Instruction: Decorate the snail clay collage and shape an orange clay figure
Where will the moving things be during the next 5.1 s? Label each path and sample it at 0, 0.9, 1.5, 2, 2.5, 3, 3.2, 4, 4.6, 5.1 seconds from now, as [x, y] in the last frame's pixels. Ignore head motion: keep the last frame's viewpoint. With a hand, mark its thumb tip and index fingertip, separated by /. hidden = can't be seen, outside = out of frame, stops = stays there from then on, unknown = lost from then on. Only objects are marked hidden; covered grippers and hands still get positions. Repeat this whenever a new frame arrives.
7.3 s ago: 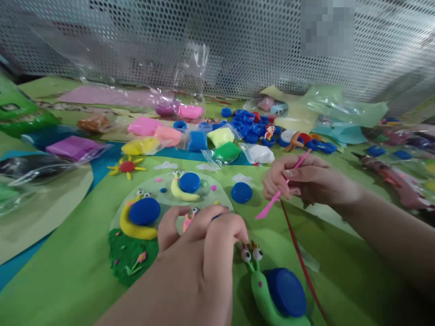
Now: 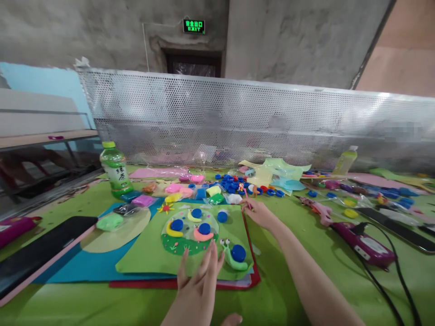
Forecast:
pink plastic sculpting tool: [247, 200] [248, 201] [248, 201] [248, 202] [248, 202] [252, 203] [248, 203] [240, 205] stops
bag of yellow clay: [173, 197] [173, 197] [173, 197] [173, 197] [173, 197] [173, 197] [173, 197] [173, 197] [179, 197] [186, 197]
left hand: [239, 315]/[214, 249] [248, 306]/[227, 255] [222, 276]/[221, 242] [227, 285]/[218, 250] [261, 314]/[262, 294] [215, 203]/[222, 186] [181, 196]/[177, 202] [170, 208]/[164, 214] [181, 204]/[184, 190] [188, 202]/[188, 192]
right hand: [245, 209]/[238, 205] [246, 209]/[239, 205] [245, 209]/[239, 206] [245, 209]/[239, 206] [243, 209]/[240, 206] [246, 208]/[242, 203] [243, 208]/[240, 207] [237, 207]/[230, 205] stops

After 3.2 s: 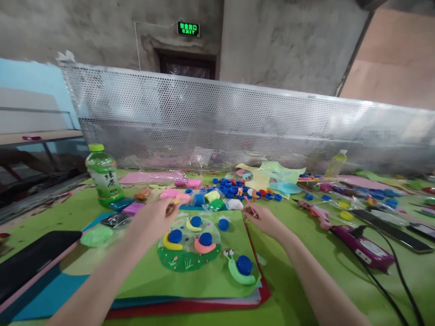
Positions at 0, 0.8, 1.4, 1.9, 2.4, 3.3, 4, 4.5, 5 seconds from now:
pink plastic sculpting tool: [250, 208] [242, 211] [245, 212] [245, 213] [220, 198] [223, 224] [218, 226] [221, 221] [228, 211]
bag of yellow clay: [170, 205] [170, 205] [177, 204] [185, 204] [188, 216] [194, 230] [195, 234] [191, 228] [189, 218]
left hand: [181, 204]/[176, 211] [167, 216]/[160, 224] [178, 211]/[181, 196] [187, 209]/[187, 199] [198, 224]/[196, 198] [205, 246]/[201, 219] [209, 252]/[204, 222] [205, 244]/[198, 216] [201, 225]/[194, 205]
right hand: [245, 214]/[241, 213] [239, 213]/[232, 211] [241, 214]/[234, 212] [239, 213]/[234, 217] [225, 192]/[215, 202] [227, 218]/[214, 228] [225, 217]/[212, 229] [230, 210]/[220, 222] [235, 203]/[225, 214]

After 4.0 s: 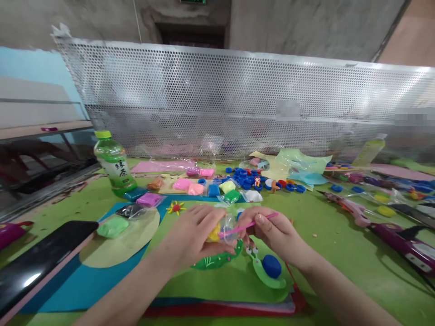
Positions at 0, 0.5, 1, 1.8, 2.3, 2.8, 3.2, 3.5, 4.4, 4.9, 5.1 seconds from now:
pink plastic sculpting tool: [246, 225] [250, 219] [256, 207] [258, 223] [269, 216] [273, 212] [276, 209] stops
bag of yellow clay: [216, 231] [213, 225] [207, 211] [192, 199] [185, 194] stops
left hand: [236, 255]/[226, 218] [231, 246]/[219, 210] [222, 221]/[211, 196] [196, 196]/[188, 176] [241, 233]/[256, 205] [246, 232]/[266, 216] [243, 227]/[259, 202] [245, 229]/[261, 211] [248, 224]/[245, 195] [245, 226]/[264, 202] [244, 222]/[265, 205]
right hand: [254, 215]/[239, 229] [260, 207]/[249, 221] [265, 197]/[252, 210] [256, 210]/[258, 225] [266, 207]/[268, 220] [272, 204]/[273, 217] stops

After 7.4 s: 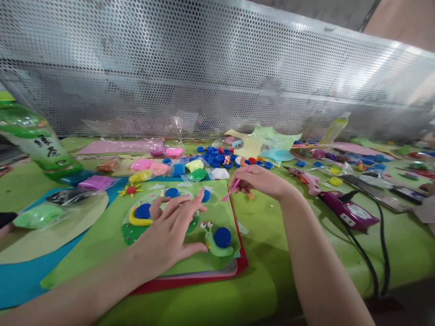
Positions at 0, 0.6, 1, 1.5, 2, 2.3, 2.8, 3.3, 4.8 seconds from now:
pink plastic sculpting tool: [235, 185] [225, 193] [218, 199] [223, 193] [217, 188] [222, 184] [217, 189] [220, 182] [220, 185]
bag of yellow clay: [141, 177] [141, 177] [141, 177] [141, 177] [141, 177] [142, 175] [144, 172] [145, 169] [140, 163]
left hand: [207, 246]/[204, 194] [197, 233]/[184, 172] [201, 241]/[191, 190] [192, 244]/[209, 236] [223, 302]/[234, 286] [133, 171]/[134, 154] unknown
right hand: [234, 176]/[231, 190] [225, 184]/[221, 200] [214, 198]/[209, 214] [222, 184]/[217, 199] [219, 180]/[217, 192] [223, 173]/[220, 187] [218, 176]/[216, 190] [224, 169]/[221, 181] [222, 172]/[222, 183]

